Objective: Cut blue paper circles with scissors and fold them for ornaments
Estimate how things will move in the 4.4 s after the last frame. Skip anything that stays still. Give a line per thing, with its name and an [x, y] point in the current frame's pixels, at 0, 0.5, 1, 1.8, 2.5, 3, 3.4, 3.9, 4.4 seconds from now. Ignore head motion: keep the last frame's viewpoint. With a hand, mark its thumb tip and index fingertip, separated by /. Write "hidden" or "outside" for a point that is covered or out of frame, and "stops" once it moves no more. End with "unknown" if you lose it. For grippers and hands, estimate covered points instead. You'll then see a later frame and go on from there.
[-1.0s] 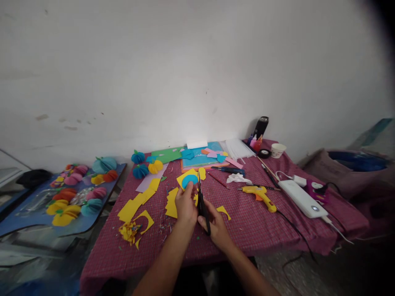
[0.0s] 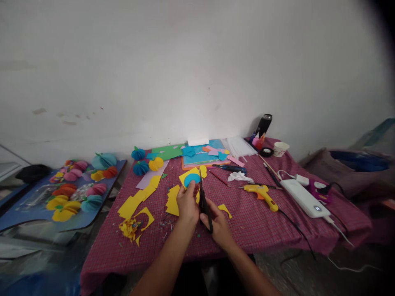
right hand: [201, 215]/[200, 198] [200, 215]/[200, 196] [200, 215]/[200, 196] [201, 215]/[201, 199] [206, 214]/[204, 201] [206, 213]/[205, 200] [207, 213]/[205, 199] [209, 212]/[206, 199] [210, 212]/[207, 200]

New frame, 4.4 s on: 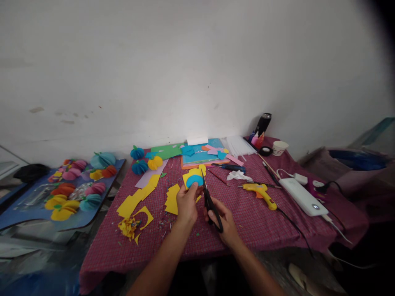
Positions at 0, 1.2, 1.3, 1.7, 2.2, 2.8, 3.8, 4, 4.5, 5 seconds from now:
black scissors: [210, 203] [211, 204] [212, 204] [213, 204] [214, 205] [214, 206] [216, 207] [216, 206] [218, 207] [220, 208]
right hand: [209, 211]/[206, 198] [211, 211]/[207, 199] [211, 211]/[207, 199] [212, 213]/[208, 200] [213, 215]/[209, 202] [216, 215]/[211, 203] [216, 215]/[211, 205] [217, 215]/[212, 205] [218, 216]/[213, 204] [220, 217]/[215, 207]

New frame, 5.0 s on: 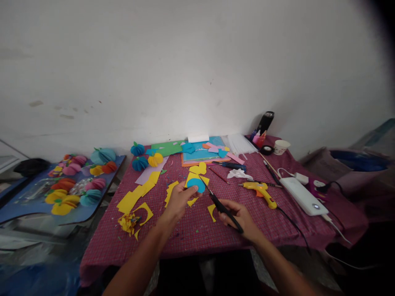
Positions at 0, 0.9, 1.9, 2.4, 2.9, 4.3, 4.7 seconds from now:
blue round template with yellow paper: [196, 184] [197, 186] [197, 188] [199, 189] [199, 189] [198, 191] [198, 193]
left hand: [197, 187]/[197, 187] [198, 189]/[199, 187] [199, 190]/[199, 189] [200, 191]/[201, 191] [201, 191]/[201, 190] [200, 193]/[201, 192] [200, 195]/[201, 194]

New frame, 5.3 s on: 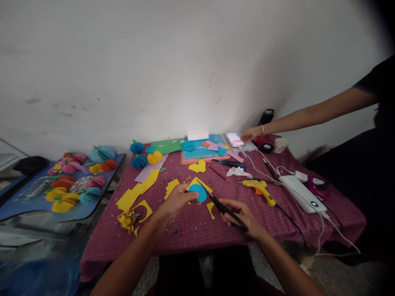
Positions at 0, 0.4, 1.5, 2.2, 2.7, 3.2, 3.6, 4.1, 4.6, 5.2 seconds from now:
left hand: [198, 194]/[200, 192] [198, 196]/[199, 194] [199, 196]/[200, 195] [199, 197]/[200, 196] [199, 197]/[201, 197] [199, 198]/[201, 198] stops

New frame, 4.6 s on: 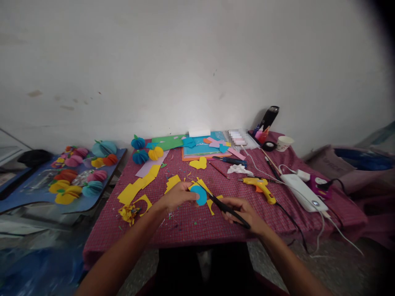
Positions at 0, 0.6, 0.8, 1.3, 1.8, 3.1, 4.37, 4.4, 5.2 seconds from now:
blue round template with yellow paper: [199, 194] [200, 194] [200, 194] [200, 195] [200, 197] [200, 201] [200, 204] stops
left hand: [200, 197]/[201, 197] [202, 197]/[203, 196] [202, 197]/[202, 197] [201, 198]/[201, 198] [201, 199]/[201, 199] [200, 204]/[201, 204] [201, 207]/[201, 207] [201, 207]/[201, 207] [200, 210]/[200, 210]
right hand: [225, 214]/[217, 206] [226, 215]/[217, 206] [226, 216]/[218, 207] [226, 216]/[218, 207] [227, 217]/[218, 207] [229, 219]/[219, 208] stops

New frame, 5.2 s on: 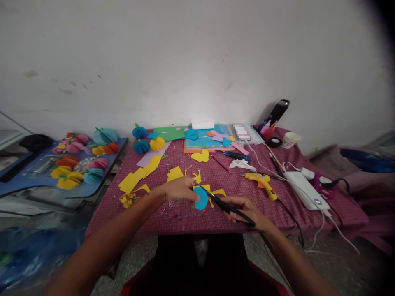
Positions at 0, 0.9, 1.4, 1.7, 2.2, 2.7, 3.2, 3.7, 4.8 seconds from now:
blue round template with yellow paper: [201, 198] [200, 200] [200, 202] [200, 202] [200, 203] [201, 203] [201, 203] [200, 204] [200, 208]
left hand: [201, 202]/[201, 203] [199, 204]/[201, 203] [199, 206]/[201, 204] [198, 206]/[200, 205] [199, 207]/[200, 204] [200, 206]/[201, 205] [200, 207]/[202, 205] [198, 208]/[199, 205] [196, 210]/[197, 209]

